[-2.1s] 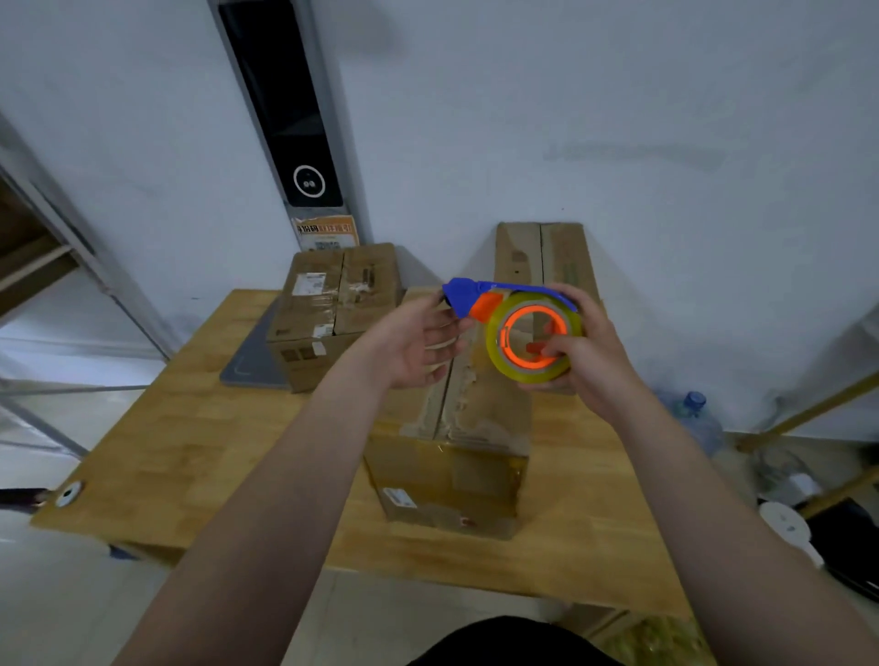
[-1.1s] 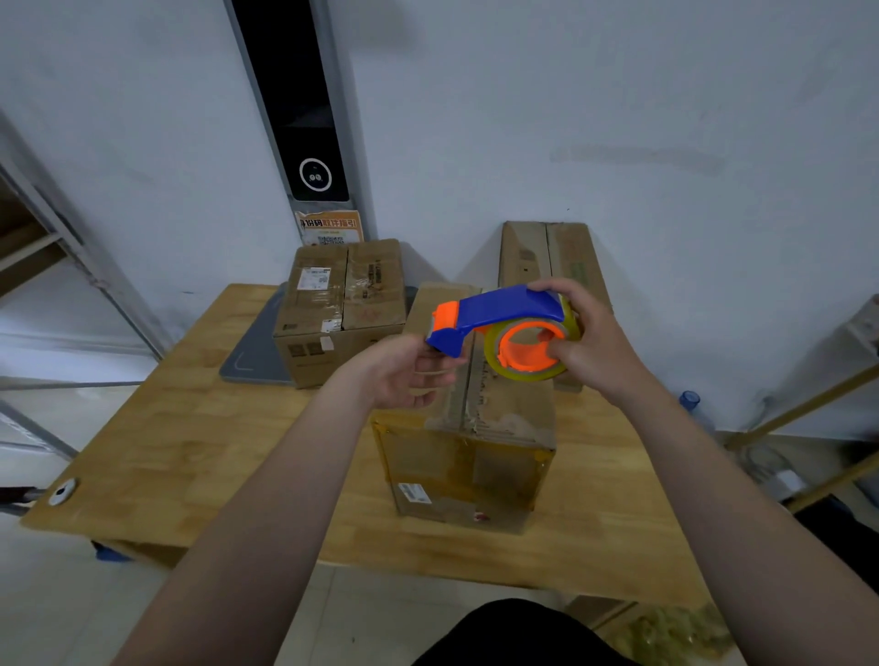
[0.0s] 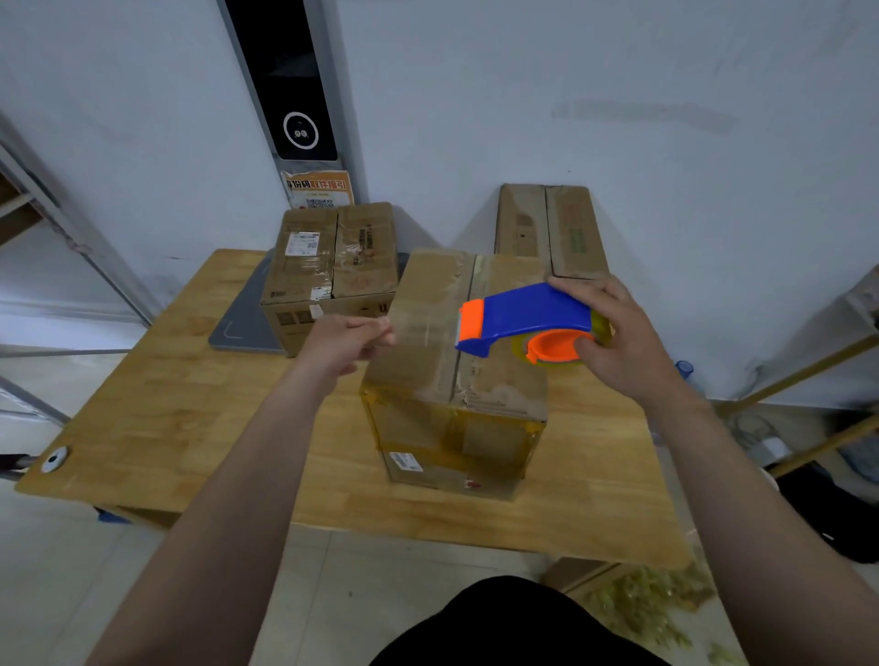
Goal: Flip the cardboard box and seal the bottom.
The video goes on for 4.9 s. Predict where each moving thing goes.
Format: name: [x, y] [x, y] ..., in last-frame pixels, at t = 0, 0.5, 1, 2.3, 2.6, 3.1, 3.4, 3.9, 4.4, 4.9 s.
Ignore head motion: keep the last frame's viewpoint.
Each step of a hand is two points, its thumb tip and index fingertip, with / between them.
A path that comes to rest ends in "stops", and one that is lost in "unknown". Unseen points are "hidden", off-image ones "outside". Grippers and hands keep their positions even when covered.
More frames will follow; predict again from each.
blue and orange tape dispenser with tape roll: [536, 321] [486, 383] [473, 394] [467, 394] [466, 392] [464, 395] [470, 394] [522, 398] stops
left hand: [390, 317]/[395, 324] [345, 372]/[353, 381] [344, 379]/[354, 385] [388, 372]/[363, 361] [363, 377]/[355, 364] [387, 358]/[356, 334] [386, 359]/[366, 337] [383, 362]/[373, 347] [439, 359]/[438, 341] [441, 361]/[426, 341]
right hand: [581, 340]/[553, 275] [525, 396]/[498, 349] [508, 408]/[486, 364] [502, 406]/[481, 366] [501, 404]/[479, 362] [501, 407]/[477, 366] [509, 410]/[483, 367] [560, 407]/[537, 369] [562, 404]/[536, 370] [563, 414]/[536, 373]

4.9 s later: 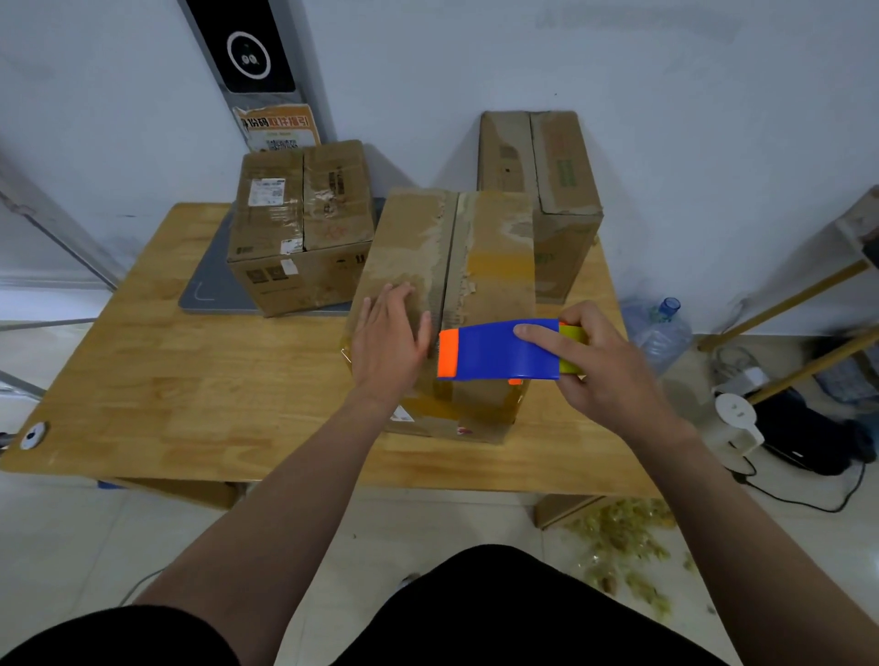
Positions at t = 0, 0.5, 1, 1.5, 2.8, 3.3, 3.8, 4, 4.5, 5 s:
blue and orange tape dispenser with tape roll: [510, 352] [564, 355] [561, 357] [574, 359] [618, 360] [671, 362] [656, 369] [663, 368] [645, 375] [636, 376]
left hand: [423, 313]/[406, 292] [422, 314]/[413, 300] [456, 313]/[443, 288] [487, 316]/[458, 289] [507, 311]/[513, 292] [507, 313]/[510, 295] [523, 316]/[508, 292] stops
right hand: [552, 362]/[524, 321] [608, 367]/[582, 326] [592, 374]/[575, 331] [609, 376]/[593, 331] [640, 378]/[639, 334] [692, 367]/[691, 333] [681, 379]/[680, 339] [690, 380]/[686, 339] [662, 380]/[639, 344] [663, 373]/[629, 341]

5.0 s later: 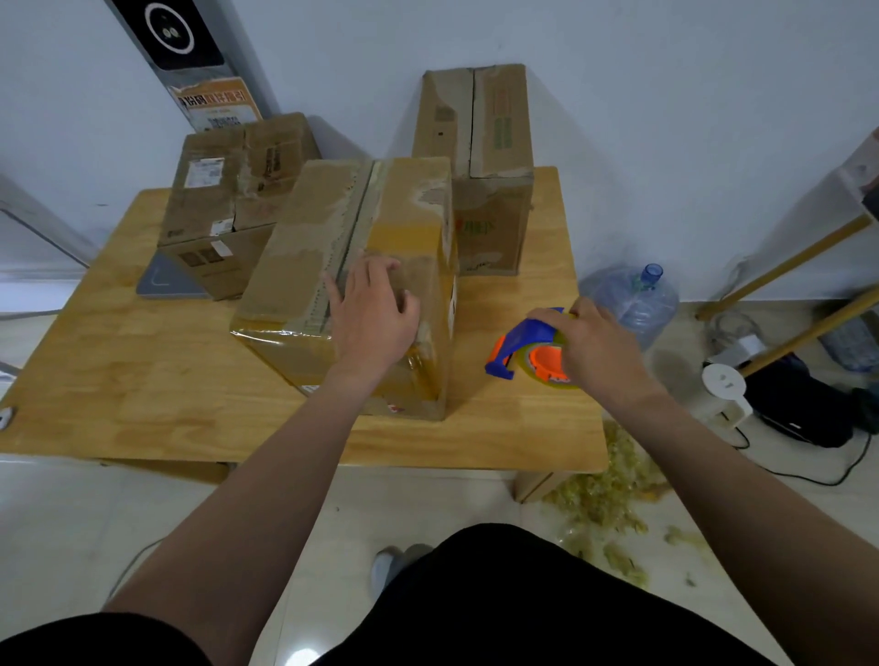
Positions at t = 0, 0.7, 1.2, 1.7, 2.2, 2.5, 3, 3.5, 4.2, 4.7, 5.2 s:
blue and orange tape dispenser with tape roll: [536, 349] [510, 396] [482, 402] stops
left hand: [404, 291]/[393, 268] [396, 290]/[402, 270] [314, 312]/[351, 293] [272, 349]/[301, 319] [257, 352]/[259, 307] [273, 329]/[251, 299] [311, 313]/[238, 278] [286, 312]/[230, 282] [251, 303]/[223, 268] [313, 348]/[309, 269] [246, 351]/[277, 283]
right hand: [567, 344]/[534, 311] [542, 388]/[535, 375] [474, 303]/[457, 285] [287, 336]/[301, 318] [347, 362]/[372, 321] [338, 352]/[395, 320] [322, 311]/[419, 290] [354, 313]/[425, 287] [395, 309]/[421, 276] [305, 331]/[340, 279] [330, 352]/[339, 284]

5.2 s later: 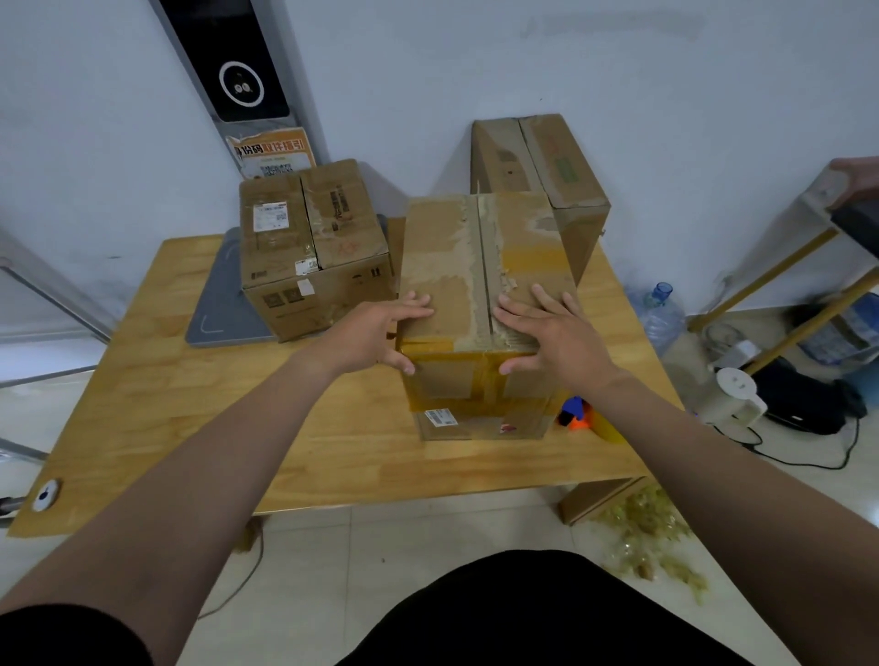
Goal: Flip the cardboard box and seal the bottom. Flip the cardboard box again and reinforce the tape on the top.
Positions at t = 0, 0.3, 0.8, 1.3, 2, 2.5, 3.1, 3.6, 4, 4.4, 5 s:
large cardboard box with yellow tape: [485, 313] [485, 313] [485, 313] [485, 309] [418, 311] [407, 335] [348, 370] [357, 376] [397, 369] [492, 344] [483, 318]
left hand: [412, 377]/[431, 309] [471, 351]/[436, 291] [459, 338]/[442, 299] [425, 314]/[405, 293] [452, 322]/[426, 291] [396, 397]/[403, 333] [496, 376]/[438, 330] [489, 412]/[460, 351] [475, 460]/[488, 390] [464, 412]/[491, 370] [456, 355]/[468, 315]
right hand: [500, 369]/[495, 306] [484, 328]/[493, 292] [525, 343]/[547, 306] [575, 325]/[561, 326] [486, 359]/[461, 336] [512, 296]/[496, 275] [501, 350]/[465, 345] [452, 318]/[439, 296] [468, 361]/[470, 331] [536, 364]/[554, 324] [516, 329]/[536, 300]

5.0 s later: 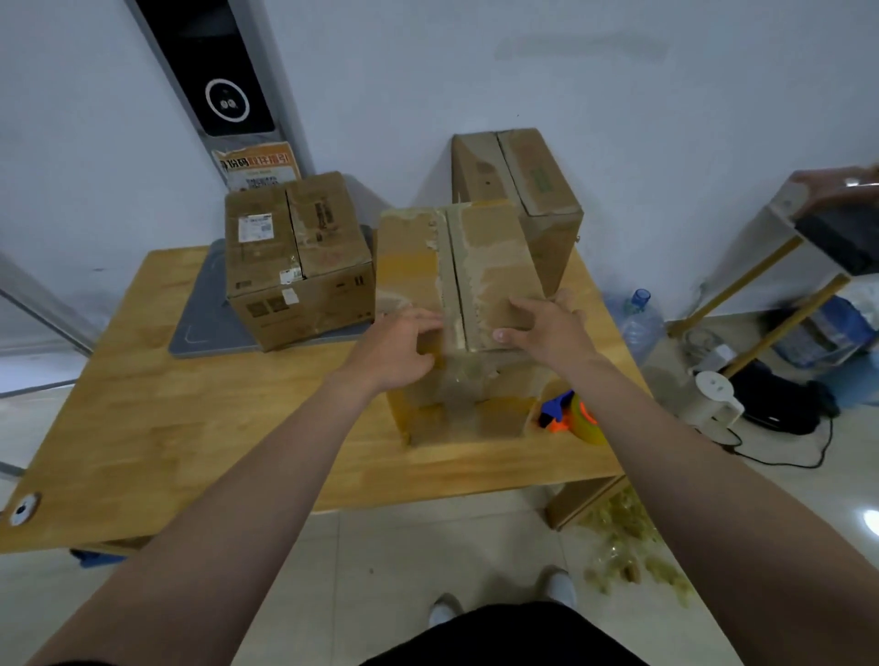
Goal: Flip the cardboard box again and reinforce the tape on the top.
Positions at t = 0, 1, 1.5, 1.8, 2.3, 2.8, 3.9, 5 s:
blue and orange tape dispenser with tape roll: [577, 416] [586, 405] [600, 369] [624, 280] [585, 207] [542, 211] [533, 283] [491, 332]
left hand: [435, 354]/[447, 317] [552, 325]/[553, 314] [562, 315]/[555, 302] [548, 263]/[557, 267] [495, 191]/[513, 223] [469, 220]/[470, 228] [361, 303]/[372, 323] [358, 349]/[365, 366]
right hand: [493, 329]/[512, 302] [602, 402]/[593, 380] [624, 380]/[608, 358] [638, 302]/[634, 270] [595, 246]/[602, 188] [567, 241]/[570, 185] [574, 288]/[549, 252] [528, 337]/[509, 300]

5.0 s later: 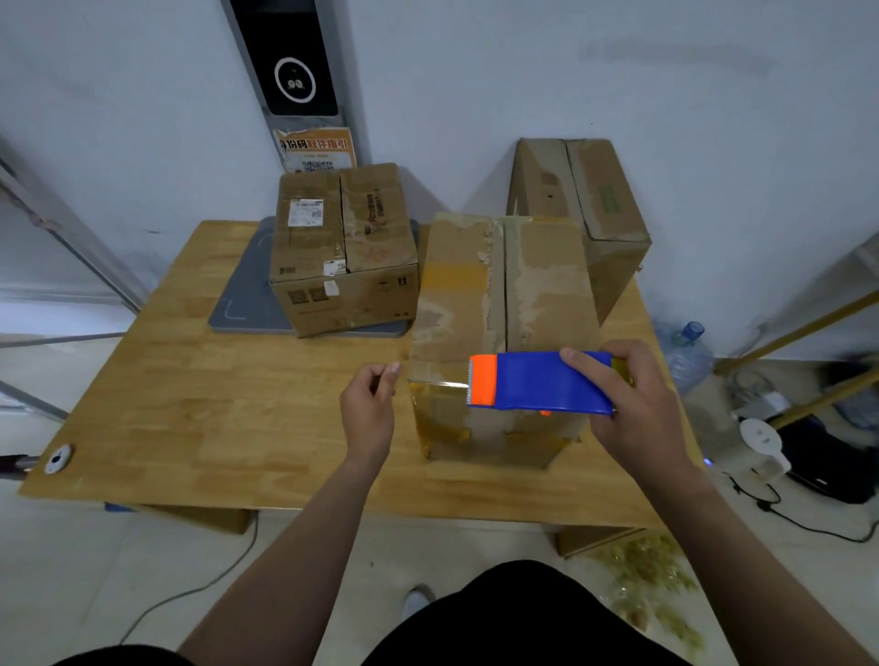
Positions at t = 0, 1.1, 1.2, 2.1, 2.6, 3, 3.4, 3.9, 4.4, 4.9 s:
blue and orange tape dispenser with tape roll: [545, 382] [545, 377] [545, 375] [541, 380] [541, 379] [539, 378] [549, 384] [583, 387] stops
left hand: [393, 364]/[398, 384] [399, 363]/[405, 374] [402, 362]/[405, 377] [446, 358]/[415, 325] [419, 352]/[403, 327] [452, 332]/[434, 311] [446, 333]/[432, 312] [442, 332]/[431, 311] [502, 380]/[430, 328] [444, 381]/[400, 343]
right hand: [582, 387]/[567, 344] [570, 382]/[568, 337] [572, 381]/[567, 337] [568, 382]/[564, 342] [573, 380]/[565, 339] [572, 390]/[561, 342] [591, 399]/[565, 352] [628, 400]/[606, 357] [621, 392]/[602, 353] [626, 389]/[602, 352]

